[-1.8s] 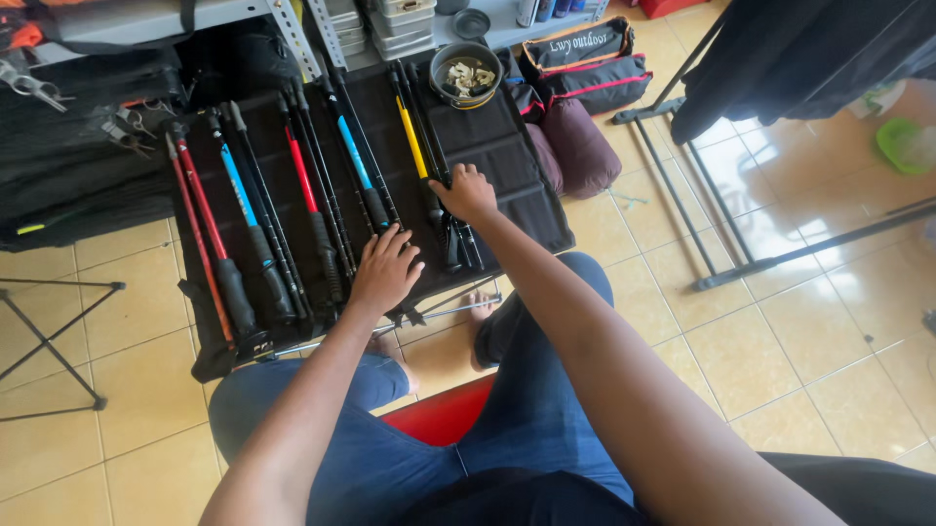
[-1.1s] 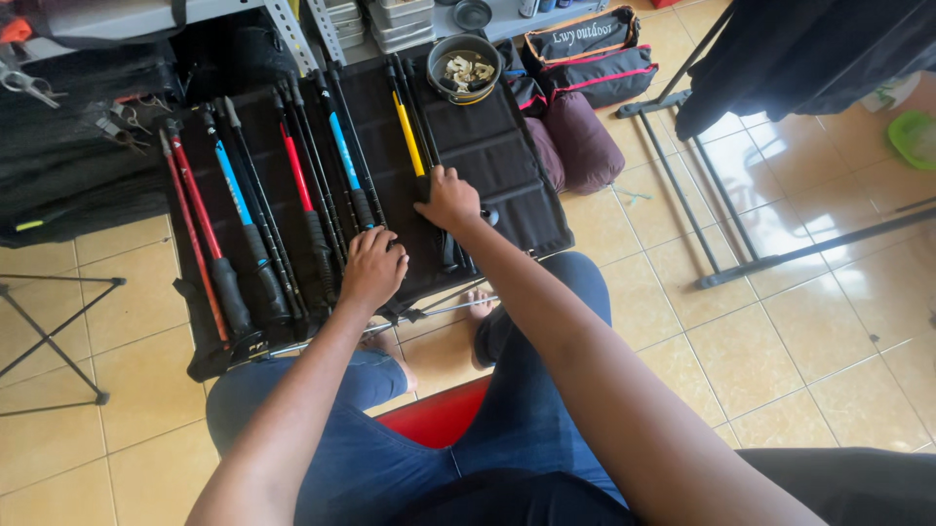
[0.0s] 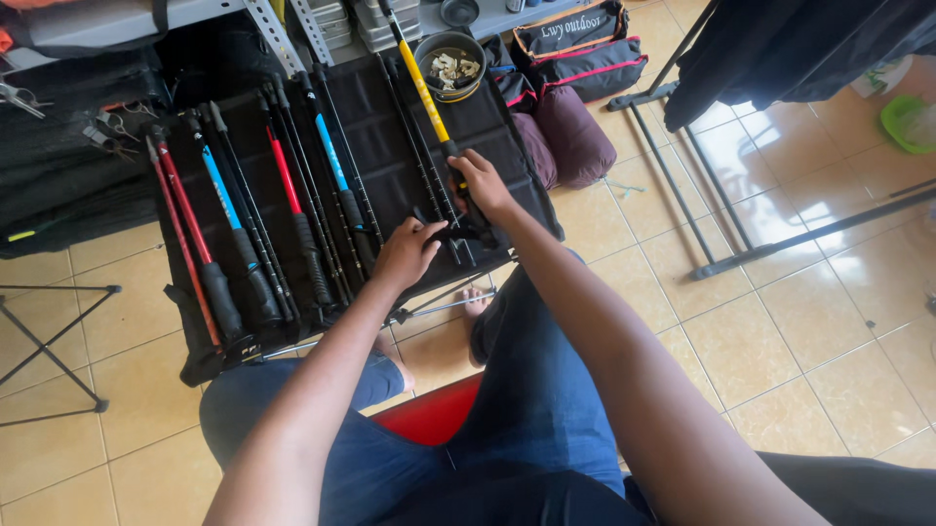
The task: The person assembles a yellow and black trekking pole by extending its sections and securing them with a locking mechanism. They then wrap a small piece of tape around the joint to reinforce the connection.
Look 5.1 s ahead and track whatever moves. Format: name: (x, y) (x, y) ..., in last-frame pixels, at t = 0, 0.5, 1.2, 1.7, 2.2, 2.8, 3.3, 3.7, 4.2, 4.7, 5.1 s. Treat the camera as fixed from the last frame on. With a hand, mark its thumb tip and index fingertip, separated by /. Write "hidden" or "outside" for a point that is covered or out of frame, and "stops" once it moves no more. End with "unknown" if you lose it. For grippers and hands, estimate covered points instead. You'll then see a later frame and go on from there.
yellow trekking pole with black grip: (440, 133) (478, 162) (416, 207) (378, 260) (382, 263) (412, 266) (393, 264) (395, 275) (384, 275) stops
black pole section with clamp: (427, 155) (427, 155) (427, 155) (423, 164) (446, 136) (547, 107) (554, 104) (574, 104) (562, 95) stops
left hand: (436, 242)/(443, 223) (424, 208)/(423, 190) (412, 171)/(413, 157) (386, 235)/(393, 226) (393, 234)/(402, 221) (429, 265)/(427, 243) (396, 257)/(405, 252) (400, 274)/(404, 273) (385, 284)/(387, 279) stops
right hand: (449, 158)/(448, 166) (505, 201)/(513, 181) (453, 204)/(452, 215) (432, 194)/(452, 186) (469, 171)/(480, 167) (529, 120)/(524, 117) (537, 107)/(532, 108) (551, 98)/(551, 107) (525, 103)/(528, 109) stops

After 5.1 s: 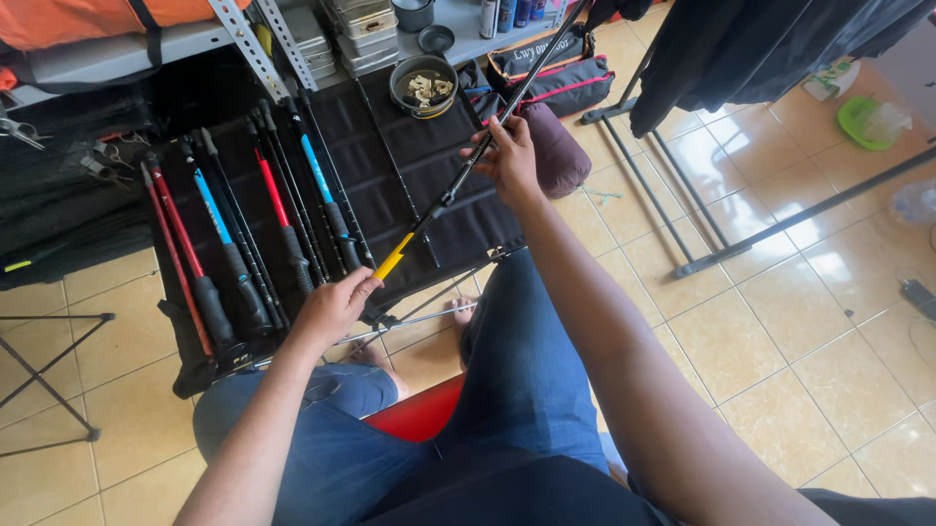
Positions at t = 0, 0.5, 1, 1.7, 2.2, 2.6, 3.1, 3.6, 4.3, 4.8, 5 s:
black pole section with clamp: (521, 92) (527, 96) (524, 98) (517, 101) (517, 96) (497, 83) (494, 107) (493, 128) (480, 140) (461, 146) (448, 154)
right hand: (494, 117)/(498, 117) (489, 119)/(498, 122) (486, 122)/(497, 125) (478, 124)/(487, 127) (477, 122)/(487, 124) (432, 158)/(443, 155) (459, 140)/(456, 149) (496, 115)/(491, 117) (493, 111)/(508, 99) (468, 133)/(471, 113) (463, 141)/(458, 128)

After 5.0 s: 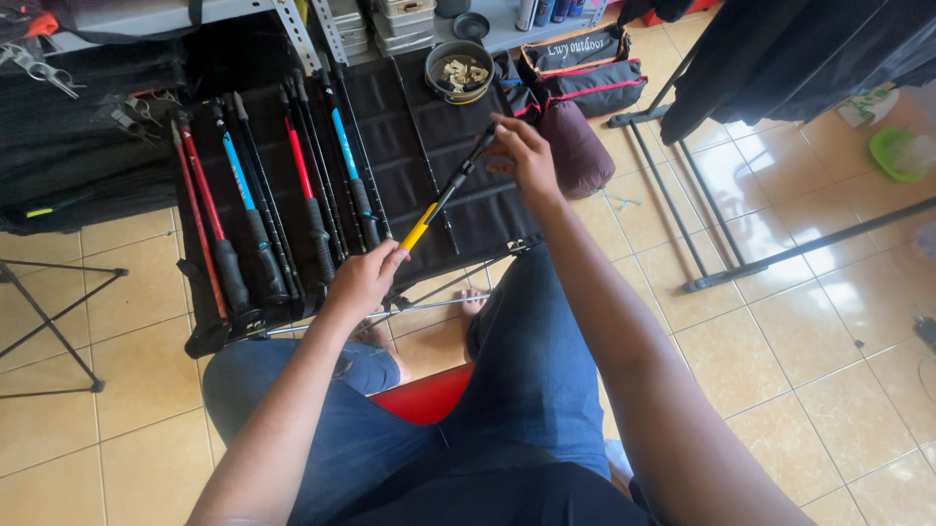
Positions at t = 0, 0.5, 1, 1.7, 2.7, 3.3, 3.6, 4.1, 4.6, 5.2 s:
yellow trekking pole with black grip: (401, 251) (398, 250) (394, 251) (447, 264) (451, 267) (449, 267) (454, 258) (434, 231) (365, 201) (369, 207)
black pole section with clamp: (484, 140) (477, 148) (471, 144) (463, 108) (456, 108) (455, 108) (465, 96) (520, 99) (487, 155) (503, 169)
left hand: (406, 251)/(403, 259) (402, 250)/(401, 257) (397, 252)/(397, 259) (455, 230)/(459, 240) (436, 167)/(435, 135) (462, 100)/(455, 97) (451, 122)/(454, 125) (422, 280)/(416, 245) (332, 229)/(339, 208) (337, 225)/(340, 206)
right hand: (499, 129)/(495, 115) (483, 148)/(479, 128) (475, 136)/(469, 127) (452, 138)/(464, 113) (448, 149)/(455, 126) (440, 148)/(450, 145) (454, 132)/(464, 129) (498, 110)/(509, 116) (471, 151)/(479, 152) (476, 165)/(482, 171)

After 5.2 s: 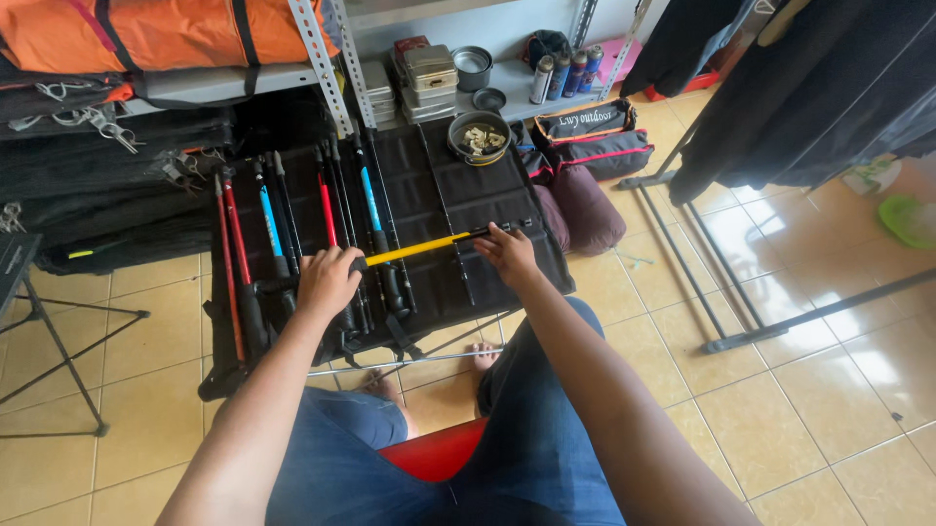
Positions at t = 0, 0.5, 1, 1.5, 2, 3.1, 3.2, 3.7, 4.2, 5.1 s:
yellow trekking pole with black grip: (388, 257) (395, 273) (377, 261) (398, 267) (401, 272) (397, 275) (397, 273) (393, 272) (395, 272) (403, 264)
black pole section with clamp: (516, 225) (516, 219) (505, 238) (502, 246) (510, 249) (501, 249) stops
gray metal pot of small parts: (480, 137) (480, 137) (480, 137) (480, 137) (480, 137) (480, 160) (481, 160) (493, 163) stops
left hand: (357, 273)/(361, 255) (369, 287)/(376, 279) (344, 275)/(350, 263) (386, 286)/(391, 267) (390, 280)/(399, 269) (390, 280)/(398, 270) (390, 279)/(398, 271) (389, 279)/(396, 268) (390, 278)/(398, 268) (399, 276)/(401, 265)
right hand: (491, 221)/(496, 227) (494, 218)/(499, 225) (479, 232)/(484, 237) (475, 241)/(480, 247) (496, 223)/(498, 230) (483, 194)/(488, 187) (478, 190)/(487, 186) (494, 197)/(500, 188) (489, 171)/(492, 155) (504, 239)/(497, 234)

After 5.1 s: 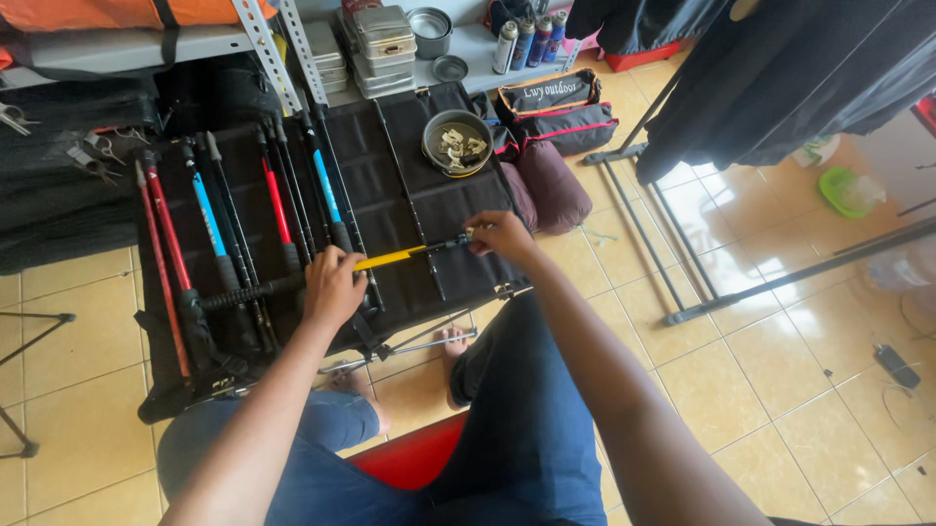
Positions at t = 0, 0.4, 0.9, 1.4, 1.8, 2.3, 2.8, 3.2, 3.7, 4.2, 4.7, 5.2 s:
yellow trekking pole with black grip: (366, 263) (345, 270) stops
small cream lock lever: (469, 231) (467, 250) (465, 257) (464, 256) (478, 218) (464, 226) (464, 225) (463, 228) (462, 235) (466, 237) (463, 240) (459, 242)
left hand: (362, 275)/(364, 264) (407, 265)/(413, 248) (404, 261)/(411, 249) stops
right hand: (474, 232)/(466, 227) (465, 248)/(466, 241) (462, 250)/(468, 245) (463, 249)/(467, 244) (472, 218)/(467, 210) (456, 230)/(449, 227) (460, 233)/(453, 231) (459, 235)/(450, 232) (463, 238)/(450, 236) (462, 234)/(455, 231) (457, 232)/(448, 230) (455, 185)/(456, 182)

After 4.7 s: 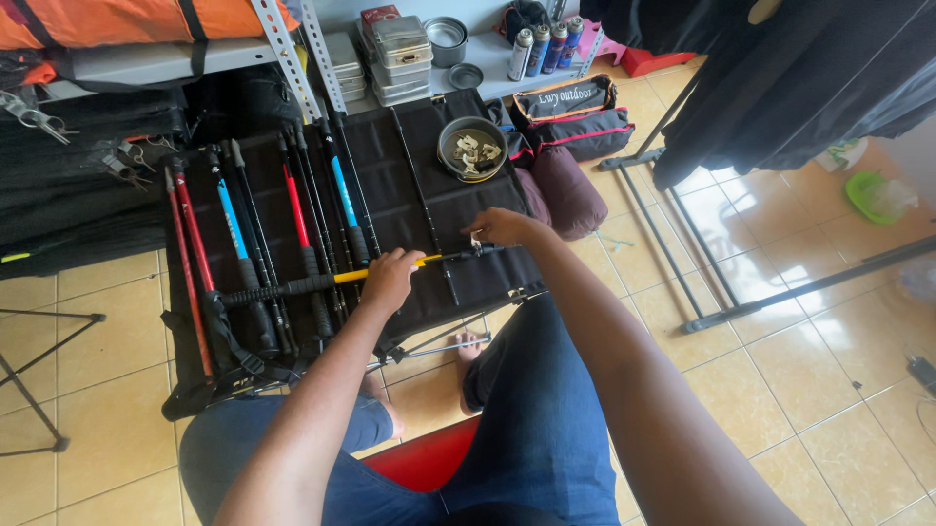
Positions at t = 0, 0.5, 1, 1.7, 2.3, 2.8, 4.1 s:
left hand: (412, 267)/(424, 255) (411, 267)/(422, 256) (410, 271)/(424, 258) (421, 268)/(427, 256) (456, 262)/(474, 240) (453, 262)/(474, 245) (447, 265)/(468, 245)
right hand: (469, 236)/(461, 234) (469, 189)/(469, 187) (462, 165)/(455, 158) (463, 195)/(464, 192) (479, 261)/(485, 259) (473, 267)/(480, 261) (477, 261)/(477, 258)

